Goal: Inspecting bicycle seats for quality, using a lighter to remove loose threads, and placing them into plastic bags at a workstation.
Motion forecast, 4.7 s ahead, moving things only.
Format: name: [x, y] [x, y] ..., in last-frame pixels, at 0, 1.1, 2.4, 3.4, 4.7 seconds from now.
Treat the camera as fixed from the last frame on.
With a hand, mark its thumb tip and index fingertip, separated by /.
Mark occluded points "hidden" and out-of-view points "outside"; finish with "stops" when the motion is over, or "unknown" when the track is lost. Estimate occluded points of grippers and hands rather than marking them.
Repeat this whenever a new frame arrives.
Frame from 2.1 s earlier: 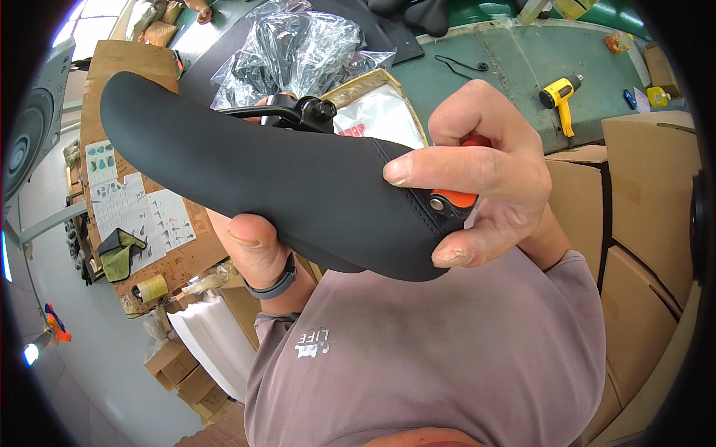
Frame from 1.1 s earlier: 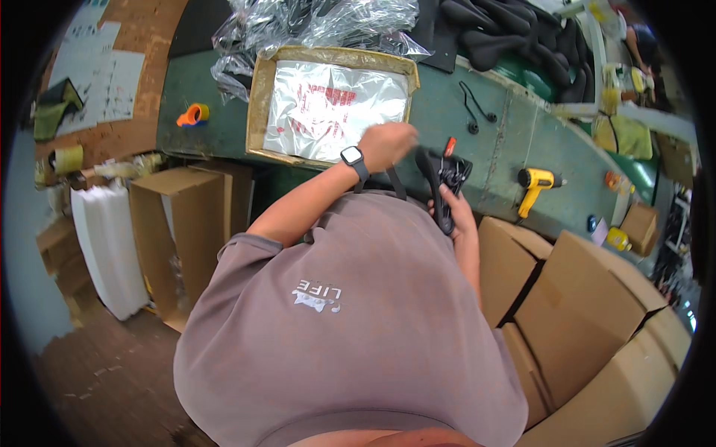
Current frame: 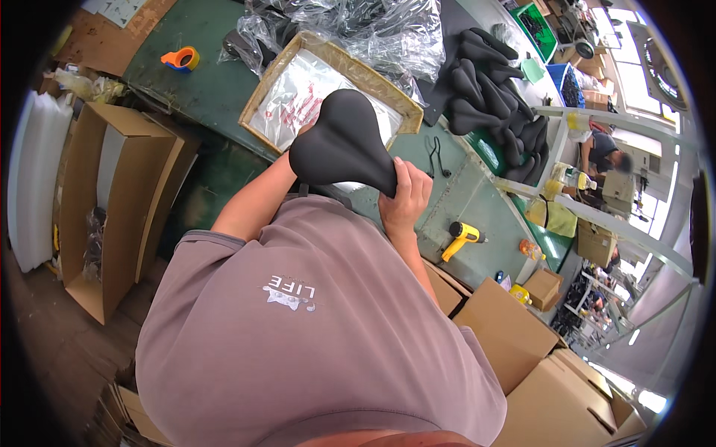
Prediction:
black bicycle seat: [345, 143] [285, 50] hidden hidden hidden
black bicycle seat: hidden hidden [376, 188] [408, 196] [354, 67]
clear plastic bag: [296, 106] [302, 85] hidden hidden hidden
clear plastic bag: hidden hidden [308, 129] [323, 125] [347, 69]
left hand: [341, 139]/[354, 128] [310, 40]/[316, 44] [353, 159]/[348, 152] [358, 151]/[355, 145] [337, 107]/[344, 103]
right hand: [394, 179]/[399, 159] [346, 105]/[349, 81] [379, 198]/[380, 197] [404, 226]/[395, 212] [369, 112]/[381, 92]

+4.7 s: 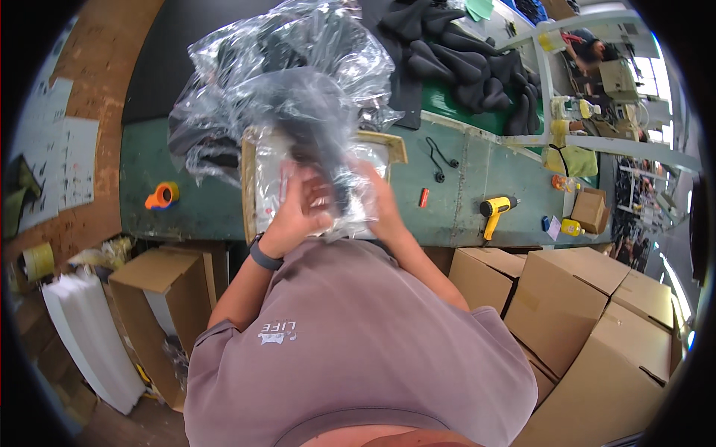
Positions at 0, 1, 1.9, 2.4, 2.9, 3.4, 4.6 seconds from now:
black bicycle seat: [313, 134] [313, 70] hidden hidden hidden hidden hidden
black bicycle seat: hidden [429, 82] [421, 264] [410, 234] [340, 179] [358, 174] [337, 48]
clear plastic bag: [308, 140] [313, 75] hidden hidden hidden hidden hidden
clear plastic bag: hidden [322, 188] [320, 184] [320, 183] [312, 212] [351, 190] [338, 53]
left hand: [320, 199]/[324, 186] [368, 199]/[366, 195] [371, 185]/[363, 185] [347, 188]/[346, 189] [259, 202]/[266, 195] [363, 270]/[359, 270] [296, 127]/[275, 104]
right hand: [350, 188]/[350, 161] [426, 111]/[445, 107] [422, 283]/[417, 274] [399, 244]/[407, 232] [362, 201]/[345, 196] [365, 205]/[383, 169] [520, 130]/[516, 128]

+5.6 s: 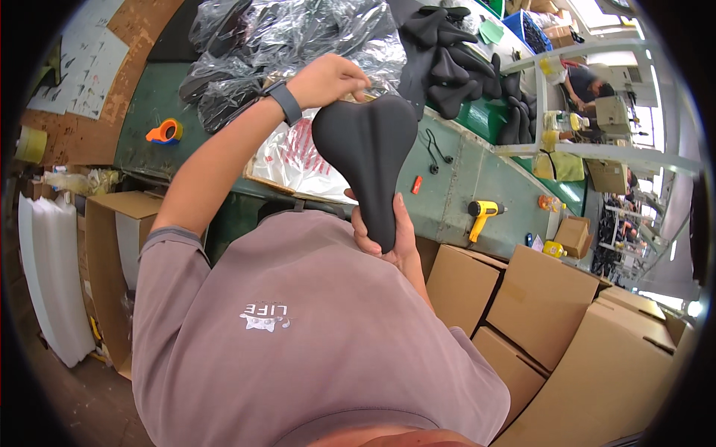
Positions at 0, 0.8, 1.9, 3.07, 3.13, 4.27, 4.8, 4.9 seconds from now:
black bicycle seat: [368, 156] [421, 201] [372, 146] hidden hidden hidden hidden hidden
black bicycle seat: hidden hidden hidden [436, 71] [441, 77] [411, 206] [363, 152] [381, 148]
clear plastic bag: [300, 156] [300, 156] [362, 160] hidden hidden hidden hidden hidden
clear plastic bag: hidden hidden hidden [331, 144] [331, 144] [316, 147] [316, 168] [309, 168]
left hand: [363, 93]/[364, 88] [356, 172]/[350, 170] [328, 212]/[338, 219] [357, 163]/[357, 151] [357, 164]/[359, 154] [335, 156]/[330, 160] [295, 172]/[302, 170] [247, 178]/[253, 176]
right hand: [404, 188]/[350, 193] [419, 222]/[421, 211] [388, 169]/[382, 154] [444, 82]/[448, 78] [447, 89]/[452, 85] [412, 234]/[407, 217] [371, 183]/[364, 167] [385, 183]/[378, 167]

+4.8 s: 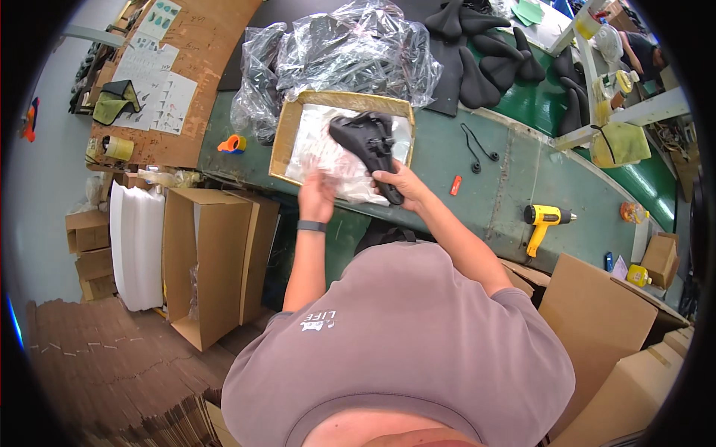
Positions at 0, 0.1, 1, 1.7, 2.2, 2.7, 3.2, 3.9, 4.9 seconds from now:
black bicycle seat: [367, 148] [382, 142] [275, 53] hidden hidden hidden hidden hidden hidden
black bicycle seat: [477, 83] [477, 83] [477, 83] [470, 79] [478, 124] [469, 168] [495, 185] [408, 146] [277, 53]
clear plastic bag: [339, 168] [337, 169] [277, 54] hidden hidden hidden hidden hidden hidden
clear plastic bag: hidden hidden [350, 155] [350, 155] [350, 155] [350, 155] [350, 155] [370, 181] [275, 59]
left hand: [317, 171]/[323, 169] [277, 176]/[281, 174] [263, 63]/[275, 65] [390, 189]/[395, 183] [476, 237]/[496, 217] [398, 100]/[393, 110] [379, 186]/[367, 173] [312, 152]/[323, 150] [277, 79]/[270, 80]
right hand: [374, 176]/[373, 163] [386, 175]/[385, 162] [356, 196]/[344, 182] [463, 67]/[477, 60] [493, 160]/[451, 155] [504, 196]/[444, 200] [479, 212]/[482, 211] [417, 193]/[415, 171] [472, 78]/[486, 66]

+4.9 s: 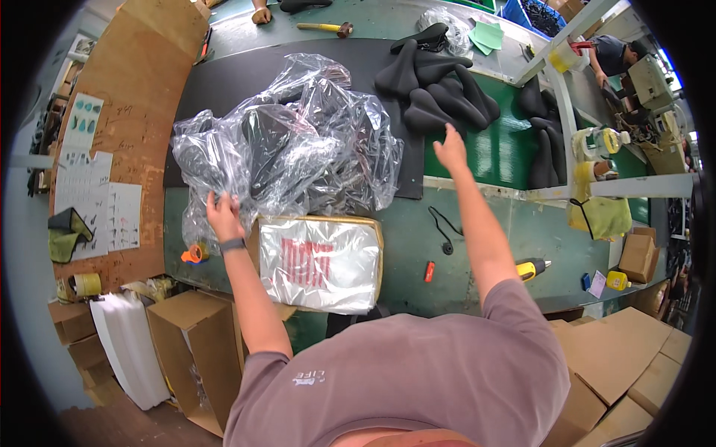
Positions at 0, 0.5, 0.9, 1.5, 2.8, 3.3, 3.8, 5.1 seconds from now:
black bicycle seat: [430, 115] [436, 137] [450, 220] [368, 294] [350, 279] [380, 252] [323, 140] hidden
black bicycle seat: [456, 101] [456, 101] [456, 101] [456, 101] [456, 101] [456, 101] [456, 101] [479, 305]
clear plastic bag: [319, 265] [319, 265] [314, 256] [311, 283] [313, 308] [361, 223] [319, 149] hidden
clear plastic bag: hidden hidden hidden hidden hidden hidden [331, 262] [317, 259]
left hand: [223, 193]/[215, 190] [360, 278]/[355, 272] [353, 259]/[350, 258] [337, 298]/[335, 296] [352, 309]/[357, 304] [346, 247]/[350, 241] [279, 200]/[285, 197] [344, 254]/[346, 255]
right hand: [435, 143]/[449, 124] [433, 163]/[451, 158] [452, 257]/[464, 241] [387, 325]/[378, 298] [384, 317]/[365, 294] [406, 283]/[409, 232] [438, 116]/[455, 97] [474, 346]/[456, 318]

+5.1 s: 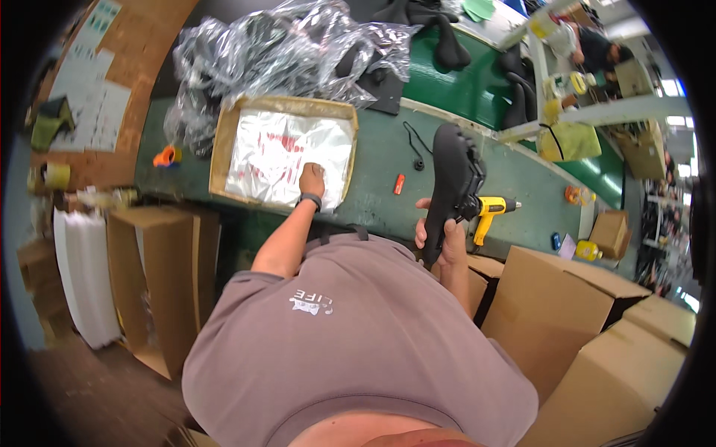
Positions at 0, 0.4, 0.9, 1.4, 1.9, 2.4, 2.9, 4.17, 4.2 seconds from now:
black bicycle seat: [452, 184] [332, 170] [341, 142] [227, 46] hidden hidden hidden hidden hidden
black bicycle seat: [450, 47] [450, 47] [450, 47] [450, 47] [430, 48] [423, 88] [414, 112] stops
black bicycle seat: hidden hidden hidden hidden [527, 99] [527, 99] [521, 101] [450, 94] [450, 94]
clear plastic bag: [289, 159] [285, 158] [299, 144] [223, 41] hidden hidden hidden hidden hidden
left hand: [315, 164]/[317, 168] [303, 155]/[308, 161] [248, 199]/[257, 200] [235, 63]/[239, 68] [279, 137]/[255, 117] [388, 109]/[391, 91] [388, 118]/[388, 93] [385, 129]/[382, 107] [385, 130]/[381, 108]
right hand: [450, 222]/[428, 199] [346, 200]/[354, 168] [337, 170]/[343, 157] [365, 114]/[367, 103] [427, 28]/[449, 23] [414, 82]/[423, 72] [504, 86]/[520, 74] [471, 27]/[477, 25] [464, 19]/[470, 14]

